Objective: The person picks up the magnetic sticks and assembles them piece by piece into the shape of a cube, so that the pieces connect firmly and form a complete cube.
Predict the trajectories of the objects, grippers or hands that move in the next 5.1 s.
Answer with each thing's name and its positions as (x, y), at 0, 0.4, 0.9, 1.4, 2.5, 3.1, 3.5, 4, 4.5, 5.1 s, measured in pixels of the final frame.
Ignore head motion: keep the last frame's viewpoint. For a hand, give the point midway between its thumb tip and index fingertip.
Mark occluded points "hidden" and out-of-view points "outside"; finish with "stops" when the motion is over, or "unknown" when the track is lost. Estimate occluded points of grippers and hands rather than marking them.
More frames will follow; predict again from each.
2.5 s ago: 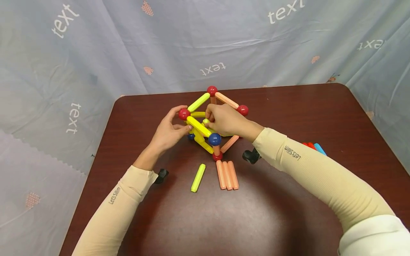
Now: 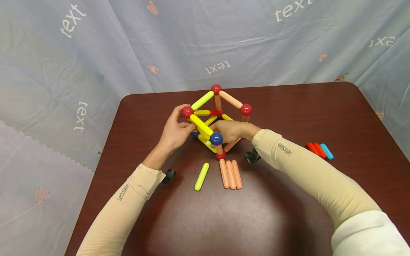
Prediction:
long lime-green magnetic stick: (206, 142) (208, 143) (211, 136) (219, 137) (221, 135) (220, 137) (219, 138) (218, 144) hidden hidden
right hand: (199, 142) (201, 146) (205, 144) (209, 144) (211, 138) (207, 134) (205, 141) (204, 139) (201, 138) (202, 127)

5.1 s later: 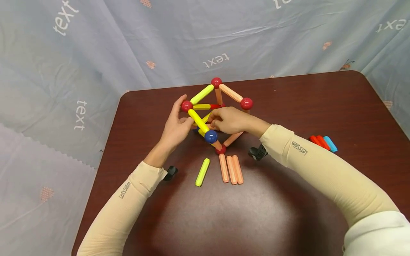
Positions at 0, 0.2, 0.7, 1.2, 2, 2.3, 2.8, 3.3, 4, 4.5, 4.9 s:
long lime-green magnetic stick: (202, 172) (202, 172) (202, 172) (202, 172) (202, 172) (202, 172) (202, 175) (202, 142) (230, 111) (231, 115) (232, 115)
left hand: (183, 106) (183, 106) (185, 106) (186, 106) (186, 103) (186, 103) (185, 103) (187, 104) (208, 122) (213, 129) (213, 129)
right hand: (201, 123) (196, 122) (199, 129) (201, 129) (206, 153) (203, 170) (191, 176) (197, 141) (222, 111) (222, 115) (224, 115)

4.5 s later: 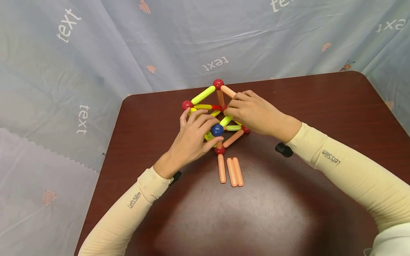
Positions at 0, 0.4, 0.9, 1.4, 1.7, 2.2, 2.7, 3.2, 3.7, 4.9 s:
long lime-green magnetic stick: (231, 117) (231, 118) (232, 118) (229, 117) (222, 118) stops
long peach magnetic stick: (222, 169) (222, 169) (222, 169) (222, 169) (222, 169) (204, 166) (205, 167) (203, 168) (203, 166) (219, 134)
left hand: (212, 131) (212, 131) (211, 131) (205, 130) (198, 129) stops
right hand: (222, 117) (223, 117) (227, 116) (231, 114) (218, 124) (199, 161) (196, 159) (196, 159) (202, 161) (212, 135)

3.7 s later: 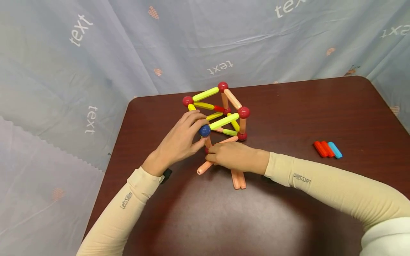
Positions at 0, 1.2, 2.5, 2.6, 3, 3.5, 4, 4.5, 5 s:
long peach magnetic stick: (207, 166) (222, 135) stops
short light-blue magnetic stick: (335, 150) (335, 150) (335, 150) (335, 150) (335, 150) (336, 149) (308, 128) (242, 143) (235, 140)
left hand: (199, 131) (201, 132) (208, 127) stops
right hand: (205, 162) (216, 137) (272, 128) (286, 128) (326, 139) (325, 147) (292, 129) (231, 143) (225, 141)

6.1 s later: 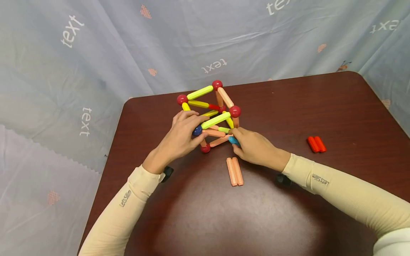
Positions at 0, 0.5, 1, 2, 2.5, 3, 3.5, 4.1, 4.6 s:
magnetic stick and ball cube frame: (209, 117) (210, 117) (210, 117) (210, 117) (209, 117) (210, 116) (209, 117) (201, 118) (197, 117)
long lime-green magnetic stick: (216, 120) (216, 120) (216, 120) (216, 120) (216, 120) (216, 120) (216, 121) (198, 123) (187, 120)
long peach magnetic stick: (214, 133) (215, 133) (215, 132) (215, 132) (214, 131) (214, 131) (213, 132) (198, 133) (188, 130)
short light-blue magnetic stick: (234, 141) (241, 141) (235, 138) (228, 135) (227, 133) (228, 132) (228, 133) (214, 138) (203, 138)
left hand: (201, 127) (201, 127) (201, 127) (201, 127) (201, 126) (202, 125) (199, 127) (181, 126) (173, 121)
right hand: (223, 140) (231, 142) (225, 139) (221, 134) (221, 132) (222, 132) (232, 130) (235, 148) (231, 171)

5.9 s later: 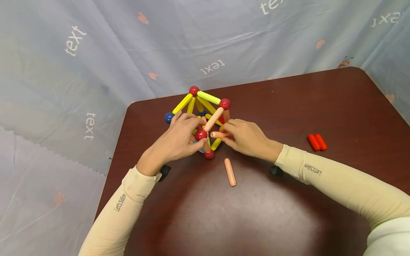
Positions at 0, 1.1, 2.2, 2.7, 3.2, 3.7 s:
long peach magnetic stick: (222, 134) (214, 136) stops
short red magnetic stick: (322, 142) (322, 142) (322, 143) (326, 142) (275, 126) (232, 134)
right hand: (212, 138) (204, 138) (310, 134) (313, 140) (265, 128) (224, 135)

